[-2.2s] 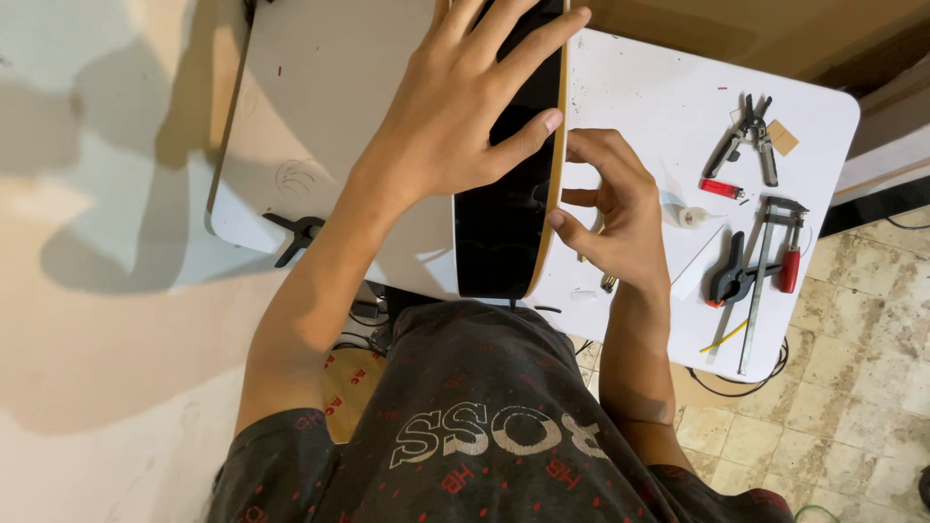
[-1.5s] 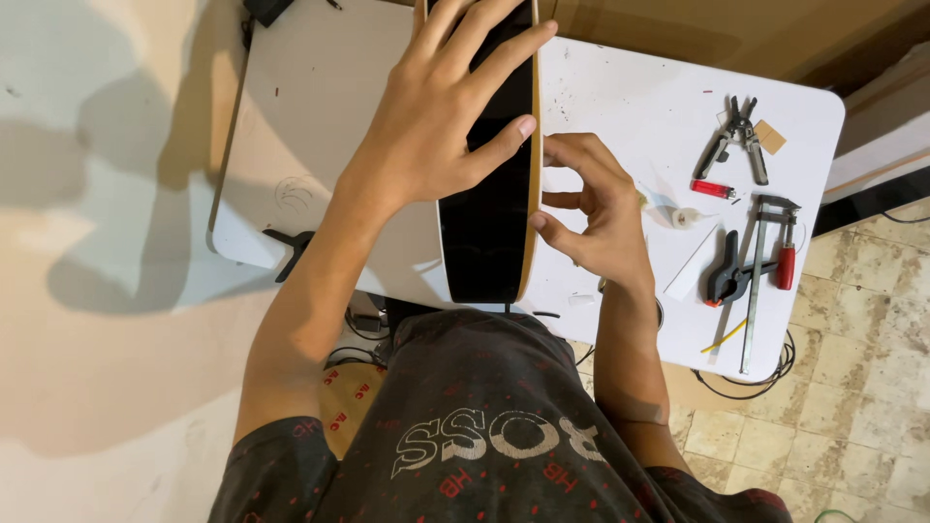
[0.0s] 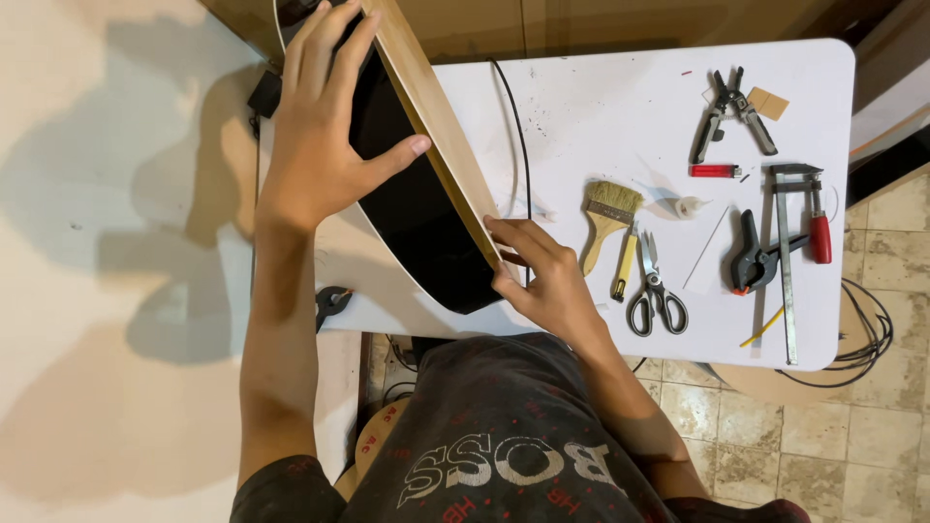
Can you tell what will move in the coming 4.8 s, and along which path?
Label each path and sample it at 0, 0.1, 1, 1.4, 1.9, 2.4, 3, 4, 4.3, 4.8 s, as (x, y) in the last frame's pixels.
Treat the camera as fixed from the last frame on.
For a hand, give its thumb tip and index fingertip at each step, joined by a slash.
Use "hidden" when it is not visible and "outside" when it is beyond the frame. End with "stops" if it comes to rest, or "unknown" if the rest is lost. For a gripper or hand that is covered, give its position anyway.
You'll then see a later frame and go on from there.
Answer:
round wooden frame with glossy black rim: (400, 145) (407, 148) (368, 175) (367, 180) (362, 191) (353, 199) (333, 209) (342, 203) (354, 206) (373, 205)
left hand: (431, 134)/(378, 19) (436, 129)/(384, 14) (429, 199)/(384, 73) (421, 230)/(385, 108) (399, 248)/(377, 145) (393, 247)/(378, 150) (377, 246)/(362, 153) (395, 233)/(376, 131) (415, 232)/(394, 133) (429, 216)/(405, 116)
right hand: (502, 268)/(487, 220) (503, 266)/(488, 221) (427, 186)/(429, 123) (411, 181)/(411, 123) (419, 207)/(417, 155) (409, 224)/(395, 175) (376, 253)/(376, 187) (372, 266)/(390, 192) (389, 253)/(387, 193) (418, 238)/(414, 178)

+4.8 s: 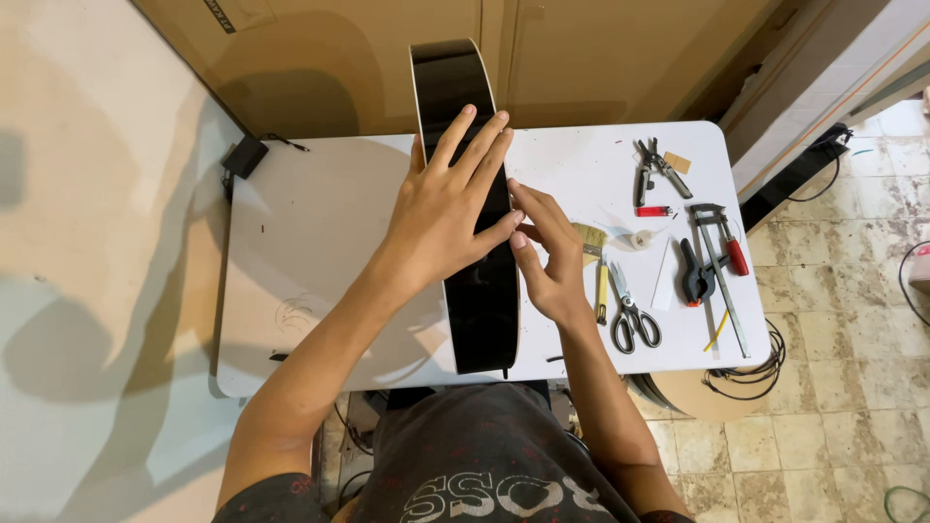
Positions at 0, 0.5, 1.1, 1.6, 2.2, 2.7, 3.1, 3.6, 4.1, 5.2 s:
small white glue bottle with thin nozzle: hidden hidden hidden hidden hidden (534, 256) (534, 256) (543, 263) (563, 171) (639, 179)
left hand: (517, 217)/(508, 133) (516, 200)/(493, 124) (510, 191)/(506, 122) (510, 202)/(505, 144) (515, 204)/(508, 143) (515, 194)/(509, 146) (515, 202)/(512, 154) (516, 210)/(513, 157) (513, 200)/(510, 149) (508, 201)/(500, 145)
right hand: (518, 232)/(513, 182) (518, 219)/(511, 172) (511, 214)/(504, 168) (513, 220)/(504, 169) (523, 194)/(503, 151) (626, 207)/(594, 184) (542, 275)/(555, 256) (534, 253)/(539, 261) (547, 175)/(561, 172) (678, 181)/(655, 171)

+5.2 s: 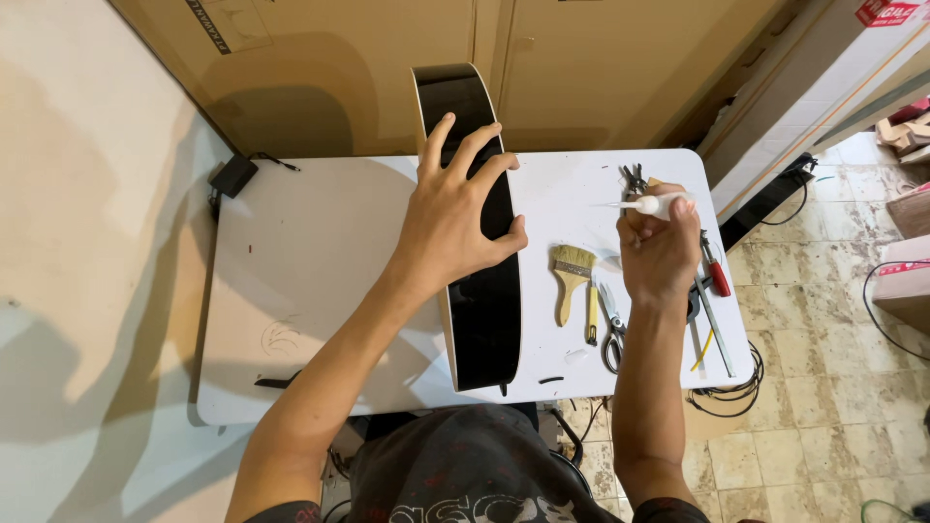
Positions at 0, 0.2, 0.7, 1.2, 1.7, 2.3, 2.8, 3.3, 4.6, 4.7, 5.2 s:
small white glue bottle with thin nozzle: (661, 206) (646, 185) (637, 143) (632, 135) (632, 133) (628, 131) (641, 133) (564, 255) (528, 297) hidden hidden
right hand: (677, 205)/(655, 195) (649, 180)/(639, 170) (632, 142)/(634, 127) (630, 132)/(631, 119) (631, 128)/(633, 113) (625, 127)/(627, 114) (642, 127)/(642, 114) (556, 249)/(557, 239) (562, 275)/(574, 251) (533, 281)/(544, 216) (471, 303)/(517, 218)

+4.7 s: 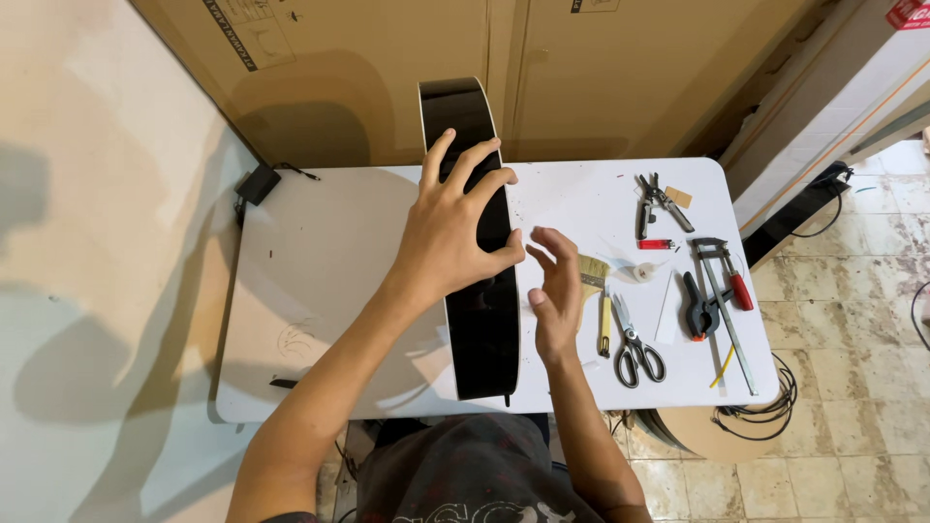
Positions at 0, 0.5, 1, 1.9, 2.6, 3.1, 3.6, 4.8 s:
right hand: (530, 291)/(544, 227) (471, 312)/(516, 228) (467, 315)/(516, 230) stops

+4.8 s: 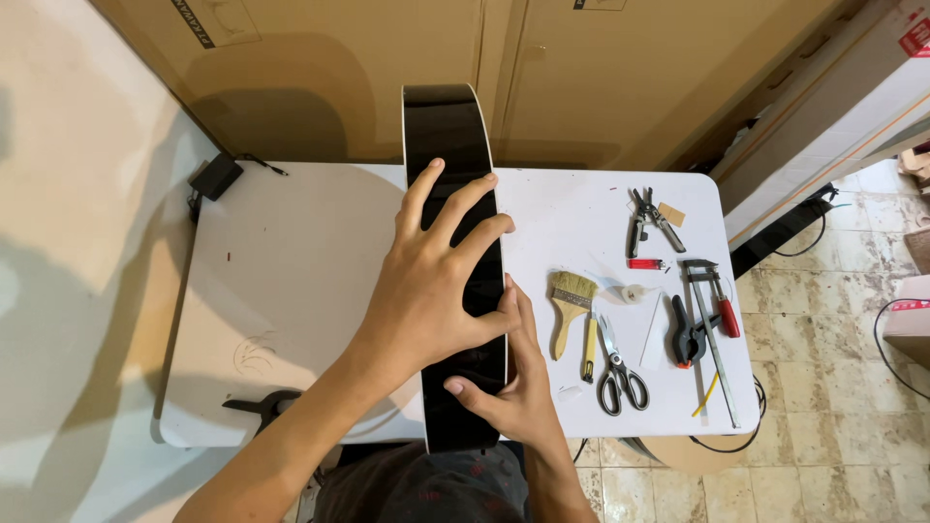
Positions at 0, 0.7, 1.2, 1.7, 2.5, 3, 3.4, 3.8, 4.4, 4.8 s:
round wooden frame with glossy black rim: (456, 269) (459, 263) (458, 262) (457, 265) (455, 261) (445, 253) (445, 254) (446, 257) stops
left hand: (508, 296)/(508, 234) (511, 296)/(508, 237) (510, 294)/(508, 235) (510, 291)/(509, 230) (501, 224)/(495, 170) (502, 183)/(491, 140) (505, 181)/(493, 138) (503, 189)/(494, 143) (503, 196)/(496, 147) (504, 199)/(497, 151)
right hand: (452, 379)/(504, 281) (452, 382)/(511, 283) (452, 378)/(510, 280) (452, 377)/(508, 279) (447, 303)/(497, 209) (439, 267)/(481, 180) (443, 267)/(483, 183) (442, 269)/(484, 182) (448, 275)/(488, 188) (447, 279)/(489, 191)

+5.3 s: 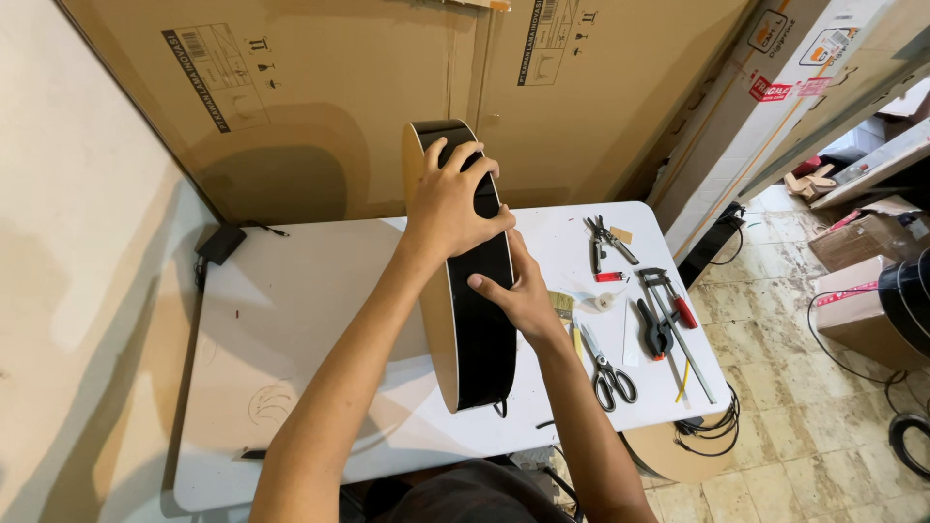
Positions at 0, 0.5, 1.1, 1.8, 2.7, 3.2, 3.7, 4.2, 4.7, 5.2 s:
round wooden frame with glossy black rim: (465, 266) (467, 269) (474, 278) (487, 305) (486, 271) (486, 271) (489, 271) (491, 271) (495, 266) (495, 253)
left hand: (503, 215)/(492, 182) (511, 228)/(494, 141) (435, 360)/(425, 282) (478, 311)/(451, 243) (510, 272)/(497, 215) (511, 280)/(496, 216) (515, 239)/(498, 192) (518, 243)/(499, 202) (526, 250)/(502, 201) (523, 256)/(506, 211)
right hand: (469, 276)/(489, 212) (475, 271)/(497, 212) (508, 382)/(525, 300) (508, 295)/(508, 247) (514, 226)/(490, 198) (513, 224)/(492, 200) (523, 233)/(500, 206) (528, 240)/(508, 204) (531, 244)/(511, 209) (536, 246)/(517, 210)

